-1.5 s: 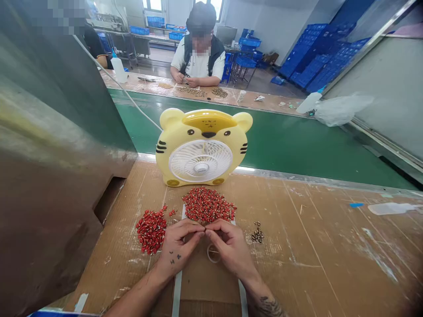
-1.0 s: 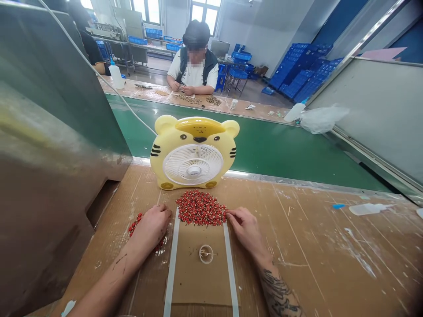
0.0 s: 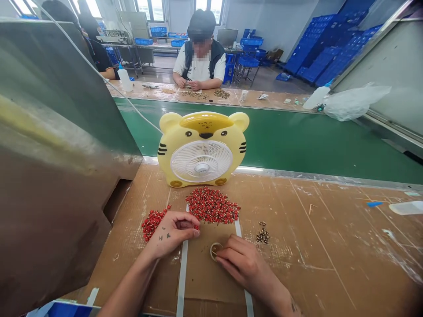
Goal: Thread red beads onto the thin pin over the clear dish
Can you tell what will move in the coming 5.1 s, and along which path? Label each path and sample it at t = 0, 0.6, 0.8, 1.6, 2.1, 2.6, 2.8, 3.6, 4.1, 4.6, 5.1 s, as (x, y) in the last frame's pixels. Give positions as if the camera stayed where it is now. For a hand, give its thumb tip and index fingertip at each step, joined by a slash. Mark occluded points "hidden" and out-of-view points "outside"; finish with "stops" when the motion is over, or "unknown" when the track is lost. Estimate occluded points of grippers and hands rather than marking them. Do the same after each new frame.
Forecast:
thin wooden pin: (215, 253) (216, 253) (215, 254) (215, 234) (218, 235) (218, 251) stops
red bead: (197, 227) (205, 234) (204, 232) (206, 233) (206, 233) (207, 232) (206, 232) (207, 234) (207, 235) (208, 232) (229, 223)
small metal cap: hidden hidden hidden hidden hidden hidden hidden (220, 232) (208, 237) hidden hidden
left hand: (199, 235)/(199, 230) (205, 237)/(207, 232) (205, 233)/(208, 230) (207, 236)/(208, 234) (207, 236)/(207, 234) (206, 236)/(206, 234) (206, 234)/(206, 233) (207, 237)/(207, 234) (208, 237)/(209, 235) (205, 234)/(209, 236) (196, 227)/(202, 219)
right hand: (219, 256)/(217, 260) (221, 250)/(223, 259) (223, 250)/(224, 259) (224, 234)/(221, 240) (229, 234)/(228, 241) (260, 226)/(256, 226) (264, 224)/(259, 223) (222, 233)/(221, 234) (209, 237)/(208, 241) (213, 233)/(209, 237) (231, 224)/(229, 225)

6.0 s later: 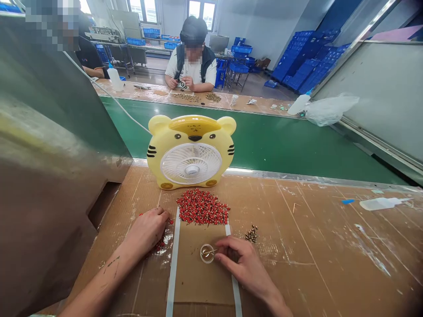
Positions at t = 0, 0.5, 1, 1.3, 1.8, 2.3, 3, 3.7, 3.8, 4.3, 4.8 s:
thin wooden pin: (211, 252) (206, 256) (206, 251) (205, 255) (212, 239) (205, 238) (208, 253) stops
red bead: hidden hidden (184, 225) (195, 237) stops
small metal cap: hidden hidden hidden hidden hidden hidden hidden (259, 228) (248, 230) (200, 238) (197, 238)
left hand: (164, 218)/(166, 226) (172, 223)/(174, 230) (181, 229)/(188, 230) (196, 236)/(196, 232) (196, 239)/(195, 235) (198, 241)/(198, 237) (197, 241)/(196, 237) (198, 241)/(197, 238) (197, 238)/(196, 235) (195, 241)/(198, 239) (194, 241)/(196, 239)
right hand: (216, 253)/(215, 251) (211, 255)/(207, 258) (212, 252)/(211, 258) (211, 251)/(211, 259) (222, 236)/(221, 242) (213, 234)/(212, 240) (241, 228)/(238, 231) (259, 226)/(258, 230) (251, 230)/(249, 232) (203, 239)/(200, 240) (201, 240)/(194, 240)

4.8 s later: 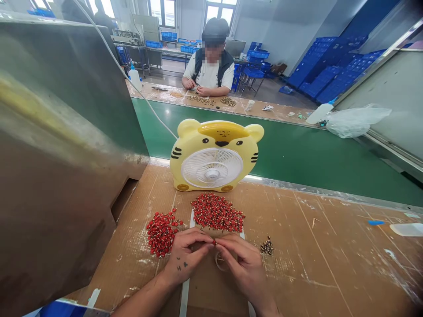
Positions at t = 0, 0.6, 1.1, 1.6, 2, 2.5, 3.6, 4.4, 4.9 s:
thin wooden pin: (221, 259) (221, 259) (221, 259) (221, 259) (223, 260) (224, 260) (226, 243) (226, 251) (222, 261)
red bead: (214, 243) (214, 237) (244, 216) hidden hidden hidden hidden hidden hidden
red bead: hidden hidden hidden hidden (201, 227) (207, 238) (213, 241) stops
left hand: (212, 246)/(215, 245) (210, 242)/(213, 229) (175, 225)/(178, 232) (178, 218)/(180, 225) (203, 226)/(202, 222) (207, 239)/(208, 233) (214, 244)/(214, 240) stops
right hand: (220, 246)/(213, 245) (222, 237)/(217, 240) (244, 214)/(242, 217) (244, 237)/(241, 241) (231, 261)/(228, 265) (229, 257)/(227, 264) (238, 242)/(238, 251) (234, 248)/(237, 257) (275, 237)/(271, 239)

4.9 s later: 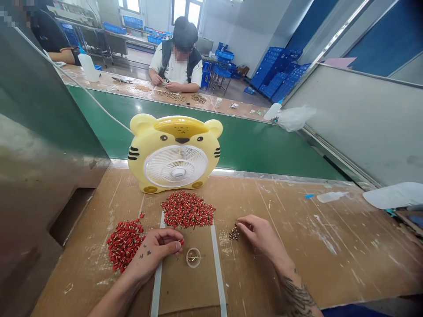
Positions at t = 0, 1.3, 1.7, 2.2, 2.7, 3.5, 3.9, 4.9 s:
red bead: (182, 241) (180, 238) (179, 238) (179, 238) (213, 208) hidden hidden hidden
red bead: hidden hidden hidden hidden hidden (177, 228) (178, 237) (180, 237)
small metal cap: (237, 223) (182, 238) hidden hidden hidden hidden hidden hidden
left hand: (182, 243)/(182, 240) (182, 241)/(181, 237) (181, 240)/(182, 237) (179, 239)/(182, 238) (147, 215)/(154, 214) (176, 229)/(177, 227) (178, 236)/(178, 231) (180, 239)/(180, 234)
right hand: (240, 223)/(237, 226) (185, 239)/(181, 242) (183, 239)/(179, 242) (183, 237)/(179, 242) (215, 207)/(212, 208) (199, 257)/(197, 253) (201, 264)/(197, 266) (204, 251)/(204, 258)

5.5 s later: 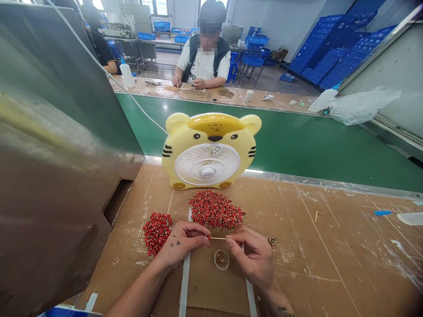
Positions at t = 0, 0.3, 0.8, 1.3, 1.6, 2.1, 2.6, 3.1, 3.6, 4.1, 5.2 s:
red bead: (209, 237) (209, 237) (208, 236) (205, 232) (203, 229) (205, 233) (207, 237) (206, 236) (207, 235) (209, 237) (241, 212)
small metal cap: hidden hidden hidden hidden (274, 236) (237, 244) (209, 237) (207, 236) hidden hidden hidden
left hand: (211, 241)/(210, 236) (212, 241)/(211, 236) (210, 239)/(209, 235) (207, 234)/(206, 229) (205, 233)/(204, 226) (207, 235)/(206, 231) (206, 240)/(210, 239) (204, 237)/(208, 237) (205, 237)/(208, 236) (208, 240)/(211, 239) (187, 224)/(191, 221)
right hand: (231, 239)/(228, 245) (232, 239)/(230, 246) (241, 251)/(241, 255) (278, 239)/(270, 238) (278, 237)/(273, 239) (239, 246)/(236, 245) (211, 239)/(208, 238) (212, 240)/(204, 236) (214, 240)/(205, 237) (213, 240)/(208, 240) (243, 208)/(238, 212)

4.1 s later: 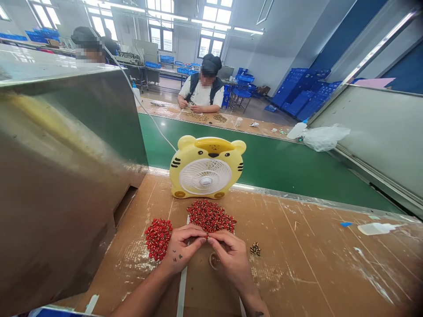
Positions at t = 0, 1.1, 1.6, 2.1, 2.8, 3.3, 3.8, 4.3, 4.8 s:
thin wooden pin: (214, 240) (214, 240) (214, 240) (224, 246) (225, 253) (218, 257) (221, 260) (217, 257) (221, 256)
red bead: (207, 237) (233, 220) hidden hidden hidden hidden hidden hidden hidden
left hand: (206, 239)/(208, 238) (187, 227)/(191, 225) (168, 225)/(170, 232) (179, 236)/(180, 241) (200, 241)/(200, 241) (205, 240)/(203, 235) (205, 238)/(203, 233) (205, 240)/(204, 236) (207, 241)/(205, 236)
right hand: (210, 238)/(206, 240) (234, 216)/(230, 220) (224, 241)/(220, 246) (236, 249)/(231, 252) (228, 251)/(222, 250) (219, 253)/(215, 256) (224, 258)/(225, 264) (221, 257)/(221, 265) (228, 253)/(228, 262)

